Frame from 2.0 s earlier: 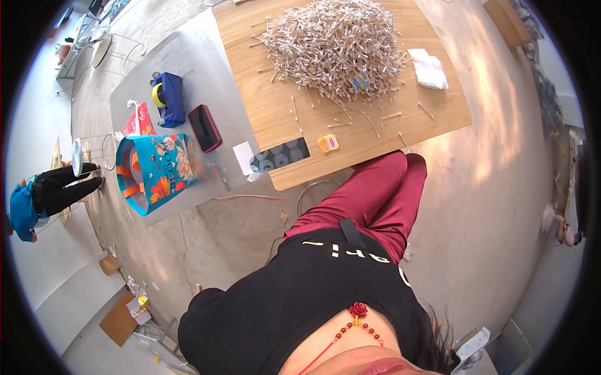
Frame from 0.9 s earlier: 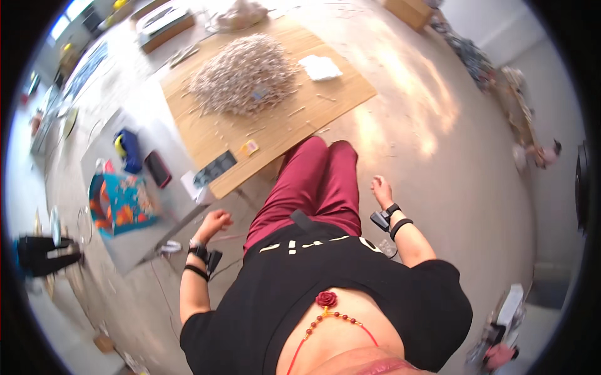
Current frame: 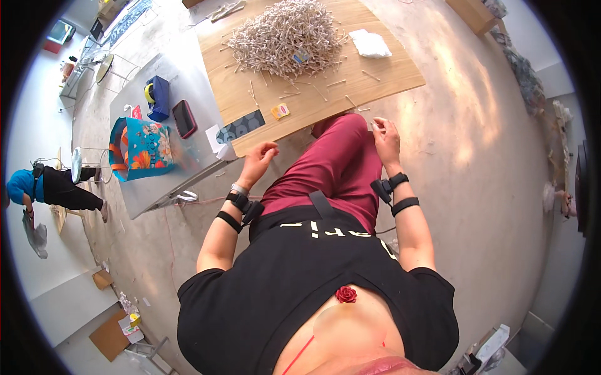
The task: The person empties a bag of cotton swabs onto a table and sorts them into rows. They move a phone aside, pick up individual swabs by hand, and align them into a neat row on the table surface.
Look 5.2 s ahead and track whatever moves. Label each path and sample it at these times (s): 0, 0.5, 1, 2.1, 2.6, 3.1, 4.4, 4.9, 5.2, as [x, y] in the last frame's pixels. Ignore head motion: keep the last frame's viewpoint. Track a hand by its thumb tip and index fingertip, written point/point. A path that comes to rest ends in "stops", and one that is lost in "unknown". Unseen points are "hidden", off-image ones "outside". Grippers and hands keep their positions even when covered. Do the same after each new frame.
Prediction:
small yellow label pack: [280, 111] [280, 111] [280, 111] [285, 107] [272, 105] [207, 116] [203, 101] stops
left hand: [273, 150]/[276, 146] [289, 137]/[292, 131] [285, 120]/[283, 104] [286, 109]/[279, 102] [279, 109]/[271, 103] [208, 115]/[209, 111] [201, 118]/[193, 117] [249, 122]/[243, 111] [310, 127]/[308, 106]
right hand: [375, 126]/[376, 120] [352, 102]/[354, 99] [335, 86]/[336, 82] [332, 97]/[331, 93] [331, 97]/[331, 93] [329, 103]/[329, 99] [326, 98]/[326, 94] [328, 94]/[328, 90] [330, 93]/[329, 90]

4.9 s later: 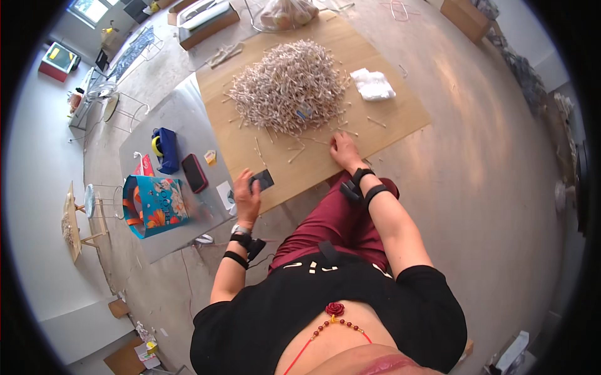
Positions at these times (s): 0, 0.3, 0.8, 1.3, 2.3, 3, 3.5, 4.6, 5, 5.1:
stack of small clear plastic bags: [373, 84] [373, 84] [373, 85] [373, 89] [370, 93] [378, 92] [384, 109] [258, 174] [229, 169] [222, 161]
left hand: [257, 183]/[251, 172] [318, 186]/[314, 164] [320, 182]/[319, 160] [319, 182]/[318, 160] [319, 182]/[317, 161] [321, 181]/[320, 159] [319, 179]/[317, 159] [264, 185]/[264, 182] [231, 169]/[233, 164] [222, 161]/[223, 157]
right hand: [333, 145]/[333, 141] [335, 146]/[334, 141] [366, 102]/[368, 87] [366, 106]/[365, 101] [368, 101]/[393, 90] [377, 97]/[382, 95] [381, 113]/[385, 106] [274, 183]/[272, 163] [306, 174]/[306, 155] [326, 176]/[324, 159]

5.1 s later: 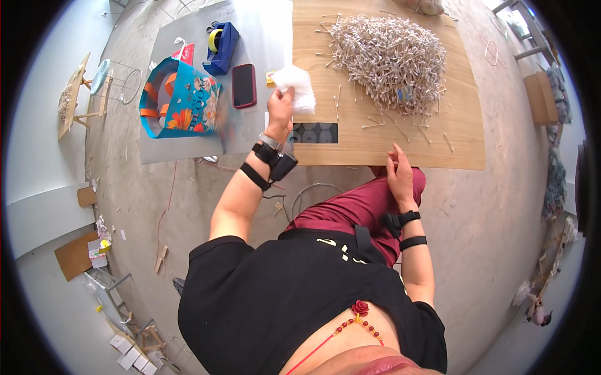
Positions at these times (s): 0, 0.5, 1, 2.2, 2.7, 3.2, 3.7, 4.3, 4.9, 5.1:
small yellow label pack: [270, 79] [270, 79] [270, 79] hidden [278, 85] [279, 96] [276, 98] [236, 123] stops
stack of small clear plastic bags: [295, 88] [251, 62] [273, 61] [265, 56] stops
left hand: [291, 87]/[293, 83] [247, 60]/[246, 58] [268, 57]/[269, 56] [279, 77]/[264, 76] [279, 88]/[273, 85] [275, 98]/[272, 91] [272, 96]/[269, 91] [238, 126]/[234, 122] [239, 130]/[233, 122] [238, 131]/[230, 120]
right hand: [389, 160]/[395, 145] [398, 164]/[399, 154] stops

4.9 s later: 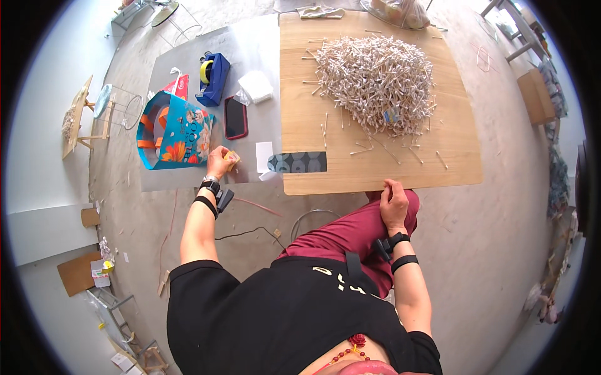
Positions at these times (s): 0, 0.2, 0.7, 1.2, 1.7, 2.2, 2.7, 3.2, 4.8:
stack of small clear plastic bags: [255, 86] [255, 86] [255, 86] [255, 86] [254, 84] [256, 95] [257, 103] stops
left hand: [234, 160]/[228, 153] [233, 161]/[225, 150] [234, 161]/[232, 149] [267, 103]/[259, 88] [258, 95]/[260, 91] [260, 125]/[265, 110] [259, 128]/[260, 119] [259, 125]/[257, 124] [308, 192]/[305, 190]
right hand: [389, 188]/[388, 181] [388, 188]/[388, 181] [388, 189]/[387, 181] [388, 189]/[387, 182] [390, 190]/[388, 183] [389, 188]/[388, 182] [389, 188]/[388, 182] [389, 187]/[388, 181] [314, 195]/[314, 192]

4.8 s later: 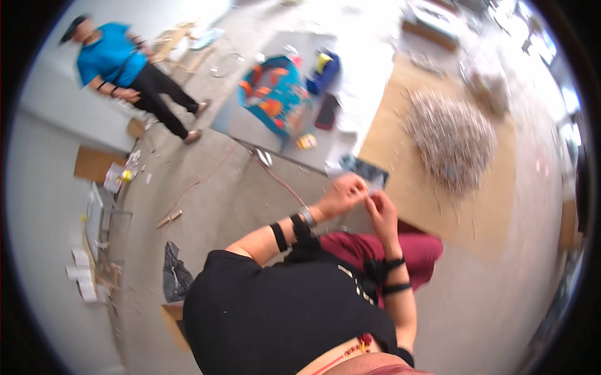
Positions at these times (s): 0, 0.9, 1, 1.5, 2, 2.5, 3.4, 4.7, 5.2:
single small clear plastic bag: [366, 195] [368, 202] [367, 202] [367, 205] [373, 209] [364, 201] [380, 163] [337, 152] [338, 151]
left hand: [364, 192]/[362, 190] [366, 206]/[363, 200] [366, 207]/[363, 201] [366, 210]/[365, 205] [370, 213]/[367, 207] [367, 200]/[362, 195] [356, 172]/[355, 167] [333, 163]/[329, 163] [340, 170]/[336, 170]
right hand: [367, 199]/[368, 197] [373, 202]/[369, 201] [372, 203]/[368, 201] [372, 208]/[368, 206] [375, 211]/[373, 209] [372, 202]/[371, 200] [374, 177]/[378, 173] [347, 152]/[346, 150] [353, 156]/[350, 153]

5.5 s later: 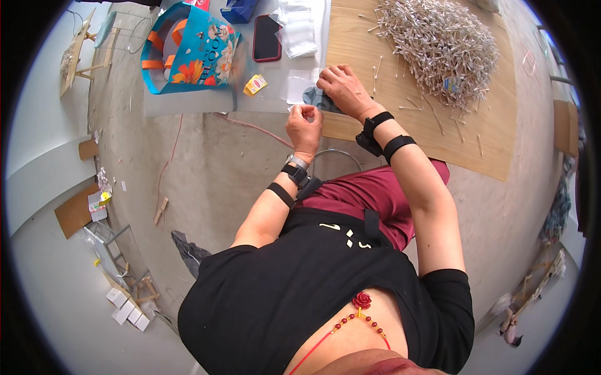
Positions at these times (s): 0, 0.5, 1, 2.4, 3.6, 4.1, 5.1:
wooden cotton swab: [410, 109] [410, 109] [410, 109] [399, 123] stops
left hand: [316, 109]/[311, 109] [330, 111]/[324, 112] [334, 113]/[330, 112] [383, 118]/[383, 116] [387, 123]/[388, 120] stops
right hand: [328, 88]/[322, 84] [336, 89]/[334, 87] [348, 103]/[347, 99] [435, 131]/[441, 128] [429, 130]/[432, 129] [407, 107]/[409, 104] [432, 129]/[433, 127]

